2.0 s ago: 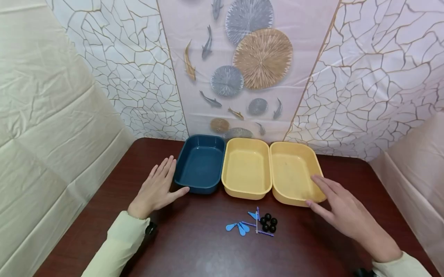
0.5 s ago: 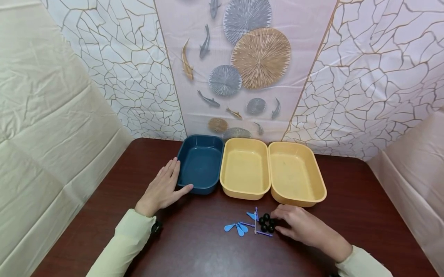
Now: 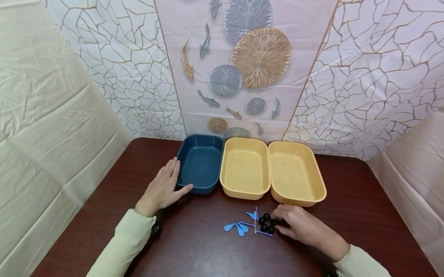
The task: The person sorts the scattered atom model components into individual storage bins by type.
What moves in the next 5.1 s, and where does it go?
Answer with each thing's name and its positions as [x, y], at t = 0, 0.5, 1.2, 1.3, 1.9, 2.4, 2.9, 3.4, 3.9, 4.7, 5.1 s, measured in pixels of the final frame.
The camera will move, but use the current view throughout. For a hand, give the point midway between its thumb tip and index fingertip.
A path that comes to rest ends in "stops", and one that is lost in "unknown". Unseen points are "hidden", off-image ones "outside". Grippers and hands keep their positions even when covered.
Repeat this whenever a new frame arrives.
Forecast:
black atom ball: [273, 222] [275, 219] [268, 197] [264, 193] [241, 171] [221, 163] [202, 158] [200, 163] [199, 167] stops
right hand: [277, 222] [279, 218] [272, 199] [268, 195] [246, 173] [227, 165] [207, 160] [204, 165] [203, 168] [219, 157] [237, 162]

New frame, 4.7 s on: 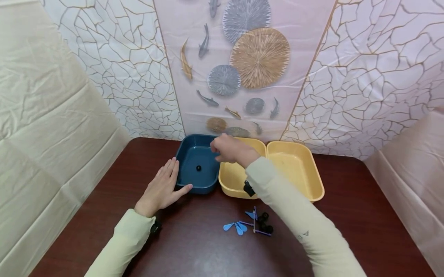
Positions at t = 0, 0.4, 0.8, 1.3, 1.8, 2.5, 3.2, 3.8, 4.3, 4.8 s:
black atom ball: [265, 216] [265, 216] [265, 216] [265, 216] [265, 216] [266, 215] [267, 205] [258, 187] [242, 180] [222, 173]
right hand: [218, 156] [236, 162] [258, 180] [274, 203] [273, 214] [269, 216] [270, 206] [260, 190] [244, 181] [227, 174]

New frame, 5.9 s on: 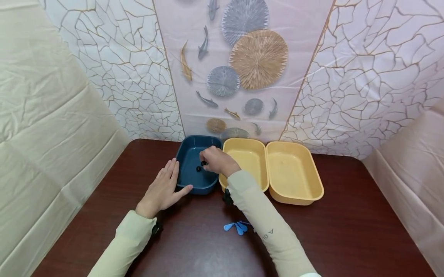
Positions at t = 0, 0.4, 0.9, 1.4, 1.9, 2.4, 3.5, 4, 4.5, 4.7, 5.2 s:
black atom ball: [203, 162] [206, 164] [197, 178] stops
black atom ball: [270, 228] [270, 228] [270, 228] [270, 228] [270, 228] [270, 228] [270, 228] [269, 223] [266, 212] [261, 206] [242, 190]
right hand: [207, 165] [208, 167] [212, 162] [228, 161] [248, 178] [270, 204] [273, 228] [274, 223] [270, 214] [266, 208] [246, 191]

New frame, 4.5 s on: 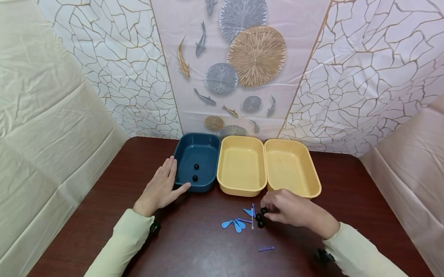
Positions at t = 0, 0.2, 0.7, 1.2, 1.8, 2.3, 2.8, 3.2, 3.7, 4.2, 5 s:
black atom ball: [264, 210] [259, 204] [240, 188] [214, 169] [199, 168] [199, 174] stops
purple bond stick: [266, 249] [266, 249] [266, 249] hidden hidden hidden hidden hidden hidden [245, 214] [243, 215]
right hand: [268, 212] [264, 206] [245, 189] [219, 172] [203, 170] [209, 169] [247, 204] outside [272, 273] [254, 216] [267, 223]

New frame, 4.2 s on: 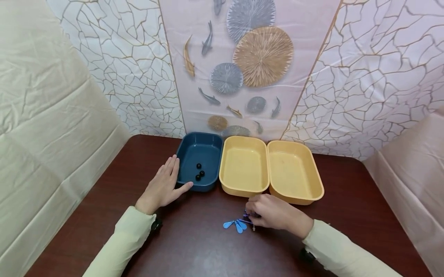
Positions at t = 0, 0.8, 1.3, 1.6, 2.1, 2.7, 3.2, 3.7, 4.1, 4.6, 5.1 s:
black atom ball: [262, 225] [262, 225] [263, 225] [264, 224] [267, 219] [261, 200] [244, 179] [221, 162] [208, 159] [204, 161] [206, 165]
right hand: [257, 217] [270, 224] [268, 226] [268, 225] [272, 220] [265, 201] [247, 180] [225, 165] [212, 162] [208, 163] [211, 160]

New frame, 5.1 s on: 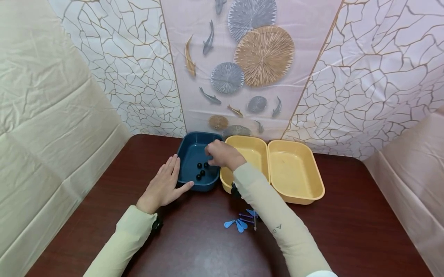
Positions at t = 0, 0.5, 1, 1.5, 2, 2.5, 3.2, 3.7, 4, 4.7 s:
black atom ball: [261, 217] [261, 217] [261, 217] [261, 217] [262, 217] [262, 217] [250, 188] [225, 172] [214, 164] [210, 165]
right hand: [212, 160] [231, 161] [247, 183] [265, 204] [267, 216] [266, 218] [255, 190] [231, 174] [220, 167] [211, 167]

